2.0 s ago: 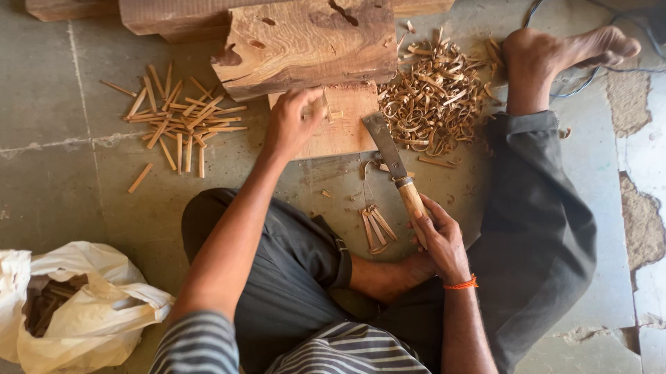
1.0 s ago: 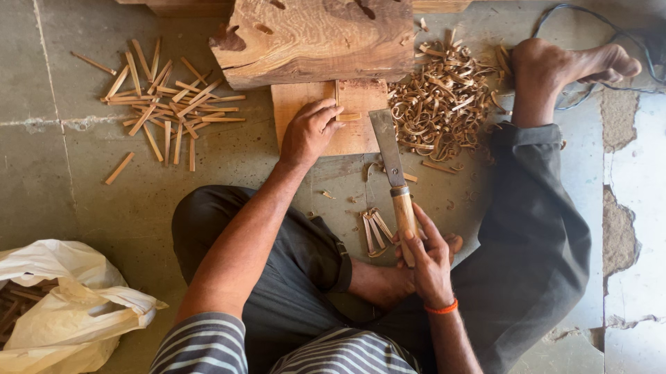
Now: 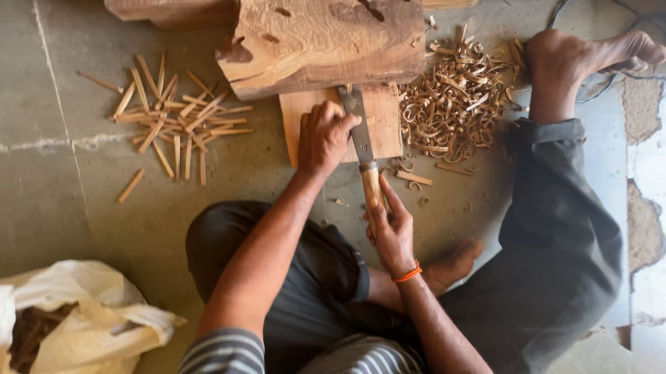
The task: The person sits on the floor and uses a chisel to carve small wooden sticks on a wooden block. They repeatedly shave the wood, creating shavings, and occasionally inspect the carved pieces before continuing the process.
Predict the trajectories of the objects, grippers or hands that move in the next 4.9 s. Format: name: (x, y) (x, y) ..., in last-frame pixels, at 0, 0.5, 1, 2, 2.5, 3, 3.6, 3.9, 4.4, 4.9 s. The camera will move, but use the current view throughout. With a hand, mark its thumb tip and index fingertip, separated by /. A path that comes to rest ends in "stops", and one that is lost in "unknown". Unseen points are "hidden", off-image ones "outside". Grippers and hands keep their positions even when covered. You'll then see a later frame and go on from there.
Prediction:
chisel with wooden handle: (366, 162) (377, 158) (401, 181) (383, 191) (382, 189) (382, 186) (410, 165) (402, 178) (380, 187) (366, 157)
left hand: (344, 121)/(355, 121) (355, 124)/(350, 104) (349, 122)/(359, 116) (350, 123)/(354, 95) (349, 118)/(356, 119) (348, 123)/(355, 123) (355, 124)/(352, 115) (355, 127)/(356, 118) (351, 124)/(352, 119) (346, 121)/(352, 112)
right hand: (374, 204)/(383, 180) (390, 202)/(388, 182) (407, 226)/(413, 199) (394, 238)/(401, 212) (392, 235)/(400, 209) (393, 229)/(399, 202) (415, 212)/(417, 186) (410, 223)/(415, 196) (389, 230)/(396, 205) (372, 195)/(381, 171)

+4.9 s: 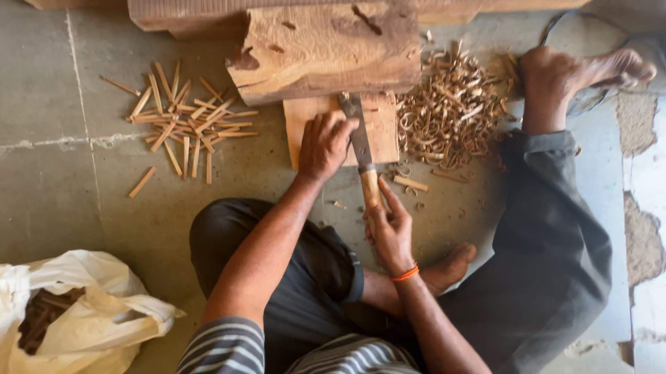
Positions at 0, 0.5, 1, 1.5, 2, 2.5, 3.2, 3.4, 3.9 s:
chisel with wooden handle: (366, 168) (390, 198) (377, 195) (374, 175) (377, 177) (386, 196) (372, 175) (364, 174) (430, 205)
thin tapered wooden stick: (347, 114) (347, 114) (350, 117) (349, 118) (348, 119) (346, 119) (349, 124) (350, 125) (352, 129)
left hand: (347, 135)/(353, 127) (356, 138)/(352, 127) (356, 136)/(357, 136) (355, 140)/(356, 137) (355, 141)/(352, 130) (356, 138)/(353, 134) (352, 141)/(355, 133) (345, 139)/(352, 122) (341, 119)/(339, 122)
right hand: (373, 205)/(382, 182) (399, 241)/(403, 215) (381, 232)/(391, 204) (382, 218)/(390, 196) (391, 214)/(391, 193) (395, 234)/(400, 211) (377, 213)/(386, 191) (370, 210)/(378, 187) (434, 249)/(437, 223)

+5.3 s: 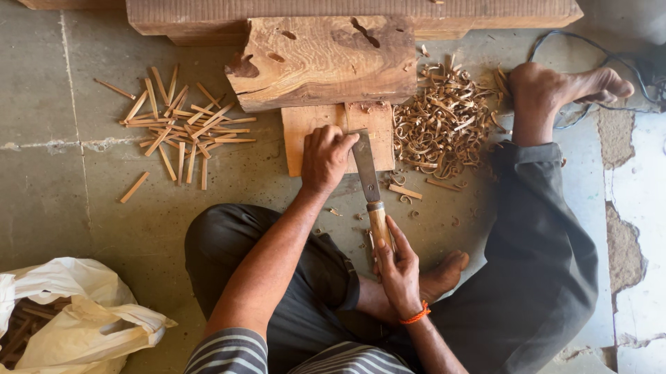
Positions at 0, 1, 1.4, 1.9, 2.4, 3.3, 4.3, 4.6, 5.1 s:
chisel with wooden handle: (375, 204) (396, 186) (384, 216) (375, 243) (375, 243) (375, 243) (391, 206) (381, 205) (367, 201)
thin tapered wooden stick: (347, 117) (348, 112) (329, 125) (338, 216) (336, 238) hidden hidden hidden hidden
pale wooden stick: hidden hidden hidden hidden hidden hidden hidden (417, 223) (385, 190)
left hand: (348, 138)/(354, 134) (350, 134)/(346, 124) (305, 130)/(309, 127) (313, 205)/(321, 205) (321, 221)/(325, 223) (212, 128)/(207, 117) (391, 236)/(404, 226) (403, 217)/(410, 215) (379, 212)/(378, 191)
right hand: (379, 241)/(387, 216) (396, 229)/(402, 206) (388, 251)/(393, 227) (358, 248)/(359, 214) (345, 263)/(348, 256) (499, 209)/(497, 203) (366, 261)/(388, 230) (369, 260)/(391, 228) (390, 207)/(382, 201)

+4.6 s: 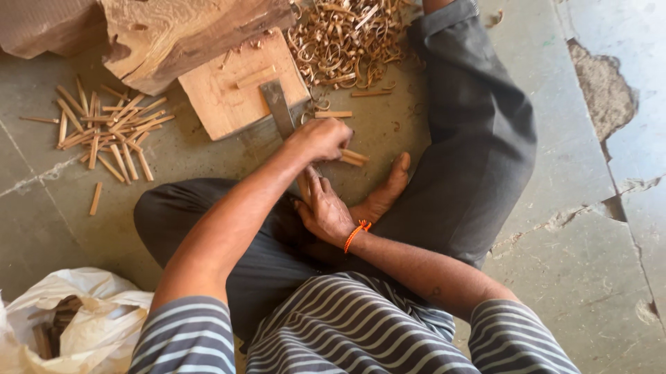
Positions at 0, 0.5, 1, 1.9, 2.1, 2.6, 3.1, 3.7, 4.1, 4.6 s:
chisel with wooden handle: (292, 146) (285, 149) (285, 149) (298, 156) (307, 151) (293, 138) (279, 127) (304, 126) (299, 137) (279, 123)
pale wooden stick: (352, 155) (278, 128) (228, 157) (236, 69) (246, 71) (237, 65) (238, 65) (239, 65) (243, 69) (237, 63)
square-cut wooden stick: hidden hidden (270, 151) (249, 167) stops
small brown wooden stick: (349, 161) (342, 153) (334, 145) stops
left hand: (335, 154)/(342, 149) (279, 152)/(275, 132) (217, 173)/(226, 156) (253, 86)/(246, 76) (257, 91)/(242, 71) (251, 87)/(251, 79) (248, 89)/(248, 80) (258, 87)/(242, 74) (260, 89)/(246, 73) (254, 87)/(251, 85)
right hand: (301, 204)/(314, 166) (284, 143)/(282, 140) (266, 149)/(259, 156) (292, 192)/(306, 167) (303, 189)/(314, 162) (296, 171)/(303, 143) (275, 147)/(281, 120) (308, 161)/(314, 134) (304, 171)/(310, 144) (282, 151)/(286, 126)

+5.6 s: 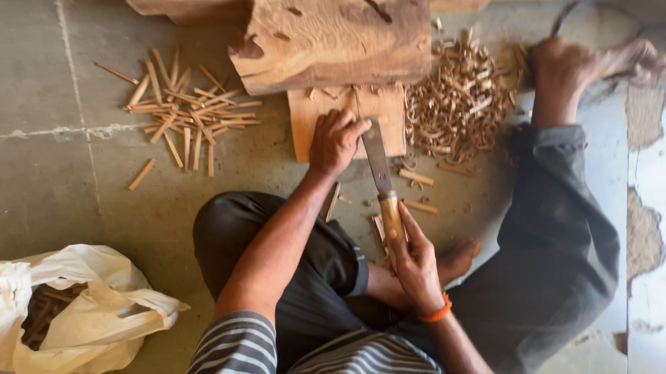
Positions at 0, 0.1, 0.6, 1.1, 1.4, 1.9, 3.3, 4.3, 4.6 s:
chisel with wooden handle: (386, 192) (387, 196) (385, 194) (380, 173) (376, 166) (394, 215) (395, 210) stops
pale wooden stick: (358, 104) (360, 110) (356, 107) (350, 106) (346, 105) (339, 104) (128, 140) stops
square-cut wooden stick: (332, 202) (332, 202) (332, 202) (332, 202) (332, 202) (332, 202) (345, 154) (379, 112) (373, 113)
left hand: (359, 133)/(365, 130) (360, 133)/(366, 128) (362, 132)/(364, 129) (361, 128)/(361, 125) (359, 133)/(362, 127) (319, 108)/(317, 97) (347, 164)/(347, 169) (366, 122)/(360, 123) (363, 129)/(359, 130)
right hand: (391, 236)/(399, 208) (392, 240)/(400, 214) (388, 231)/(396, 204) (382, 210)/(392, 183) (376, 204)/(388, 178) (393, 250)/(401, 222) (389, 245)/(401, 218) stops

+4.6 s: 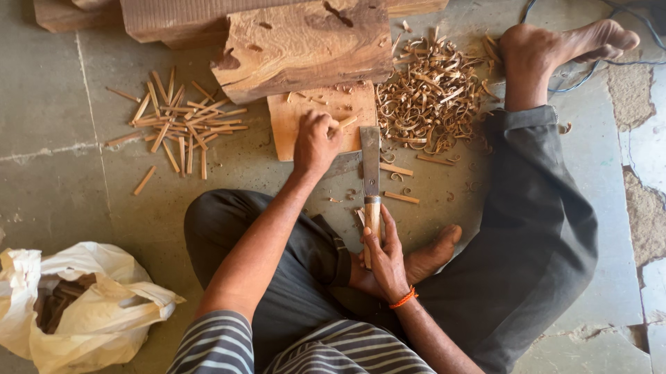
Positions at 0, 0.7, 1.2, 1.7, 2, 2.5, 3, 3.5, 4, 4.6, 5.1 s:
chisel with wooden handle: (371, 197) (372, 200) (386, 175) (375, 191) (363, 197) (351, 158) (356, 156) (403, 179) (373, 188) (361, 184) (358, 159)
square-cut wooden stick: (343, 112) (330, 114) (329, 115) (328, 108) (329, 110) (330, 108) (331, 107) (332, 106) (326, 106) stops
left hand: (337, 127)/(332, 129) (340, 142)/(336, 117) (343, 143)/(337, 123) (339, 137)/(334, 119) (333, 132)/(335, 120) (334, 133)/(341, 130) (335, 135)/(334, 126) (335, 135)/(342, 125) (342, 129)/(337, 109) (336, 132)/(341, 131) (337, 132)/(336, 120)
right hand: (366, 231)/(380, 206) (366, 237)/(381, 209) (386, 211)/(397, 186) (381, 232)/(389, 205) (371, 233)/(378, 208) (357, 194)/(364, 170) (367, 191)/(372, 171) (405, 219)/(414, 193) (381, 229)/(389, 203) (367, 220)/(375, 197) (368, 192)/(370, 171)

